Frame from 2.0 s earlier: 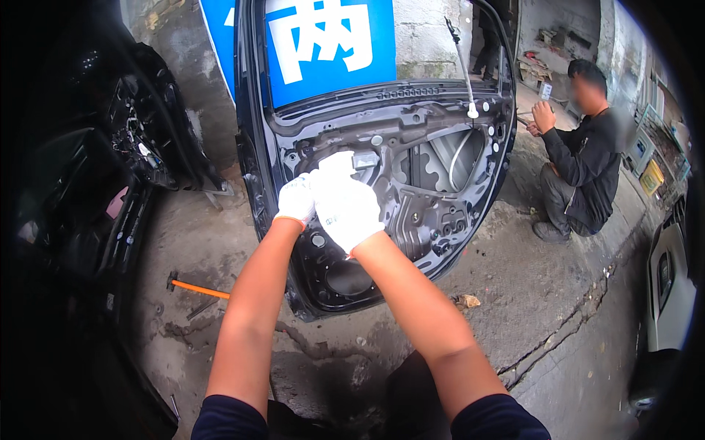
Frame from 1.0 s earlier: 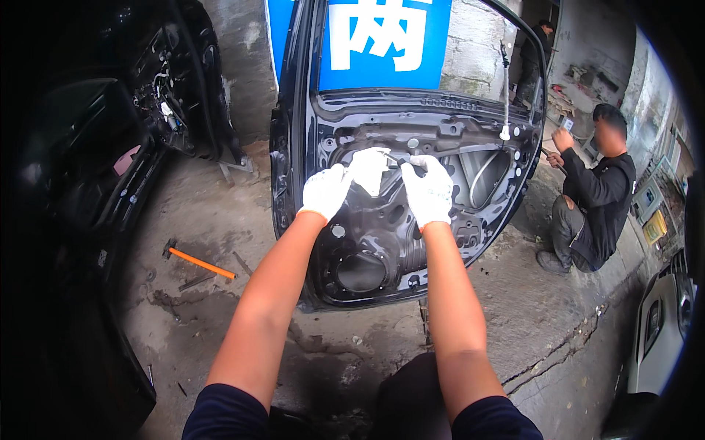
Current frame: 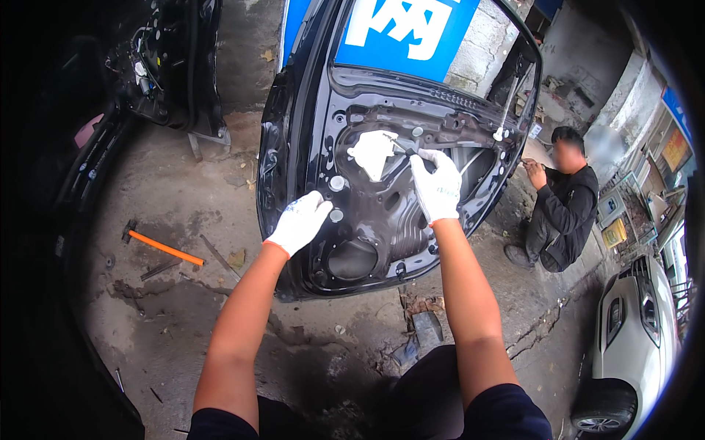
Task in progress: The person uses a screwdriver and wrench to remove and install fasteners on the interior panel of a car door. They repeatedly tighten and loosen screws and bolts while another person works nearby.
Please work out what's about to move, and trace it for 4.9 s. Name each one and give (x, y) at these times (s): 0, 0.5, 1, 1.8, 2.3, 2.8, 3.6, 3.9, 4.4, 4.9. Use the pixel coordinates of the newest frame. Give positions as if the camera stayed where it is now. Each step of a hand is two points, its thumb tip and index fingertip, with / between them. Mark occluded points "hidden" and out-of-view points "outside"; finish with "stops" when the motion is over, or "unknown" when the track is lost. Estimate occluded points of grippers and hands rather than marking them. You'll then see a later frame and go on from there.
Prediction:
black-handled socket driver with ratchet wrench: (410, 152) (413, 151) (417, 140) (417, 143) (424, 146) (418, 146) (431, 148) (421, 145) stops
left hand: (328, 205)/(318, 209) (303, 195)/(296, 201) (315, 200)/(309, 203) (320, 198)/(313, 202) stops
right hand: (415, 159)/(422, 155) (421, 153)/(422, 162) (417, 146)/(426, 140) (418, 139)/(427, 149) (421, 150)/(433, 143) (417, 154)/(430, 145) (417, 129)/(413, 152) (411, 147)/(429, 144) (418, 136)/(420, 156) (404, 134)/(409, 153)

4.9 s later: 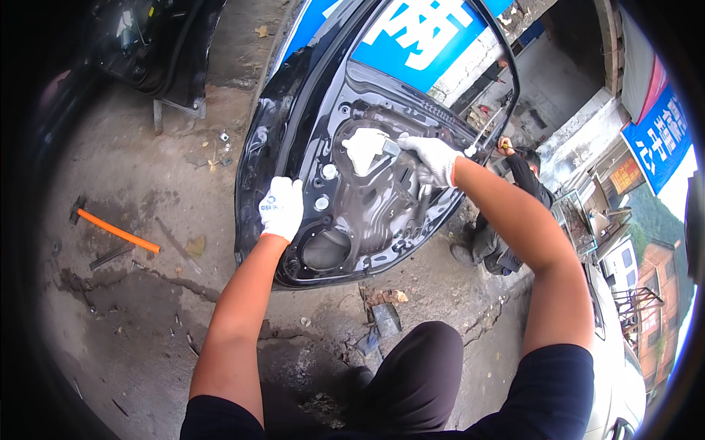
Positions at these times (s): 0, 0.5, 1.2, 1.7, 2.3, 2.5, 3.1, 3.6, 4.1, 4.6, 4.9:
black-handled socket driver with ratchet wrench: (409, 150) (411, 141) (418, 148) (411, 147) (411, 146) (415, 147) (409, 147) (405, 140) (422, 145) (409, 141) (410, 147)
left hand: (297, 181)/(289, 188) (299, 182)/(292, 188) (303, 182)/(296, 186) (303, 182)/(297, 186) (303, 181)/(297, 186) (303, 182)/(296, 187) (303, 183)/(296, 186) (302, 181)/(294, 185) (302, 182)/(293, 186) (291, 177)/(284, 184) (323, 167)/(327, 165)
right hand: (398, 135)/(397, 153) (404, 147)/(421, 143) (408, 127)/(409, 146) (402, 137)/(411, 150) (404, 160)/(426, 150) (399, 137)/(415, 144) (403, 154)/(421, 141) (405, 140)/(421, 136) (419, 119)/(414, 142) (411, 130)/(416, 138) (410, 150)/(413, 150)

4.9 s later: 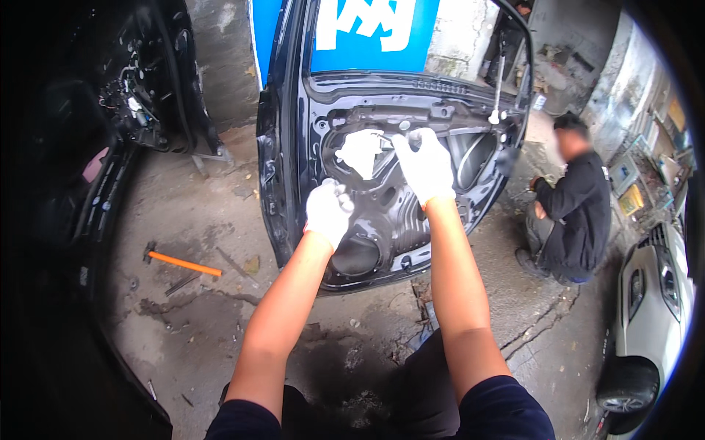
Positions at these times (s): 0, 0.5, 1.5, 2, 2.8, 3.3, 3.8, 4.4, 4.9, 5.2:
black-handled socket driver with ratchet wrench: (403, 137) hidden hidden hidden (347, 234) (365, 344) (346, 342) (351, 345) (339, 364) (330, 358)
left hand: (333, 179)/(336, 176) (354, 141)/(355, 134) (344, 143)/(344, 131) (351, 140)/(350, 133) (217, 254)/(220, 258) (239, 301)/(243, 305) (223, 322)/(224, 317) (231, 310)/(235, 320) (234, 323)/(228, 322) (250, 318)/(243, 319)
right hand: (403, 141)/(410, 139) (384, 141)/(390, 137) (375, 142)/(371, 137) (387, 138)/(383, 138) (376, 231)/(368, 209) (386, 347)/(385, 328) (370, 345)/(366, 327) (372, 350)/(370, 329) (358, 364)/(353, 351) (345, 360)/(340, 354)

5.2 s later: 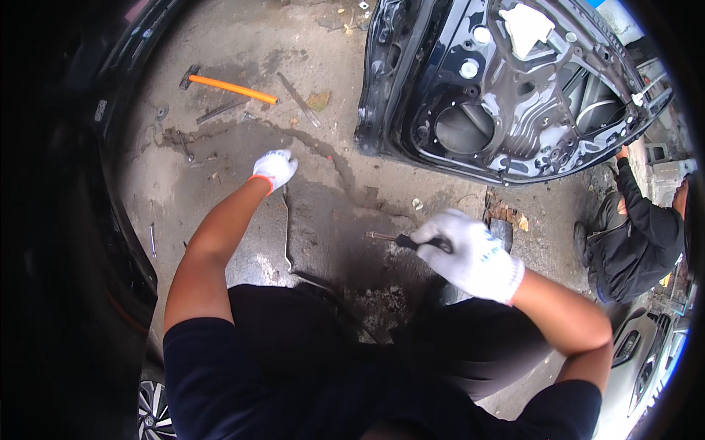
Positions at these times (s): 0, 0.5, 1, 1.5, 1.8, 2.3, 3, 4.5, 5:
black-handled socket driver with ratchet wrench: (410, 242) (344, 174) (340, 184) (350, 193) stops
left hand: (295, 161)/(285, 160) (284, 141)/(276, 144) (281, 143)/(273, 147) (318, 170)/(310, 157) (352, 235)/(336, 201) unknown
right hand: (426, 250)/(422, 240) (339, 190)/(330, 184) (342, 198)/(337, 191) (486, 60)/(492, 57) (497, 29)/(515, 12) (493, 20)/(500, 18) (498, 27)/(499, 20) (486, 34)/(487, 41) (487, 34)/(481, 31)

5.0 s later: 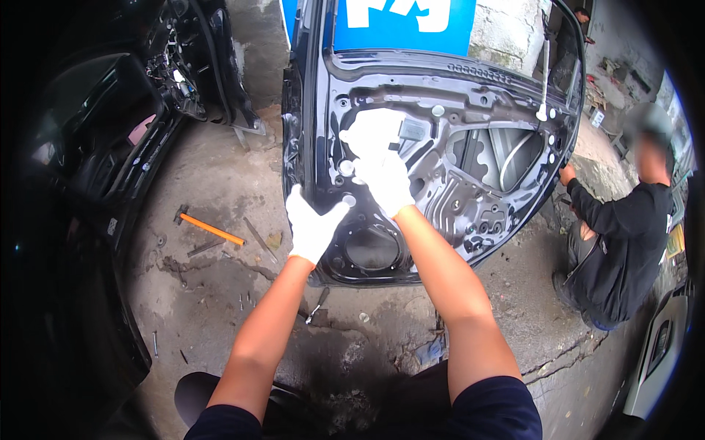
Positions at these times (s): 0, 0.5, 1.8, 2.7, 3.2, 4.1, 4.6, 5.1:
white window regulator motor: (378, 132) (313, 203) (238, 271) stops
left hand: (343, 206)/(297, 185) (258, 189)/(320, 194) (253, 280)/(242, 264) (310, 227)/(281, 203) (345, 230)/(306, 195) (344, 228)/(308, 195) (342, 227)/(306, 195) (348, 230)/(311, 197)
right hand: (356, 158)/(355, 156) (294, 193)/(297, 189) (342, 389)/(352, 365) (312, 385)/(322, 361) (334, 409)/(342, 384) (340, 393)/(351, 369) (344, 394)/(353, 369) (353, 397)/(359, 372)

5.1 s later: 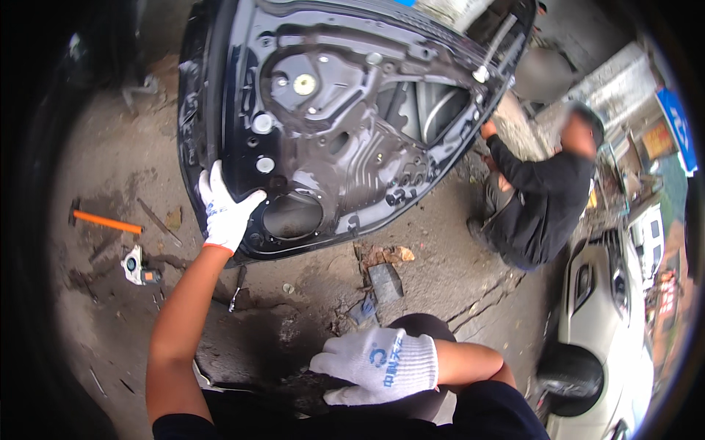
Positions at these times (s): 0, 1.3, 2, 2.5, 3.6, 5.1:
left hand: (259, 195)/(213, 161) (256, 208)/(212, 169) (257, 205)/(214, 170) (261, 201)/(214, 168) (262, 199)/(218, 166) (257, 188)/(234, 158)
right hand: (334, 395)/(326, 365) (322, 316)/(318, 297) (313, 320)/(310, 299) (304, 326)/(302, 301) (308, 332)/(304, 307) (319, 191)/(320, 169)

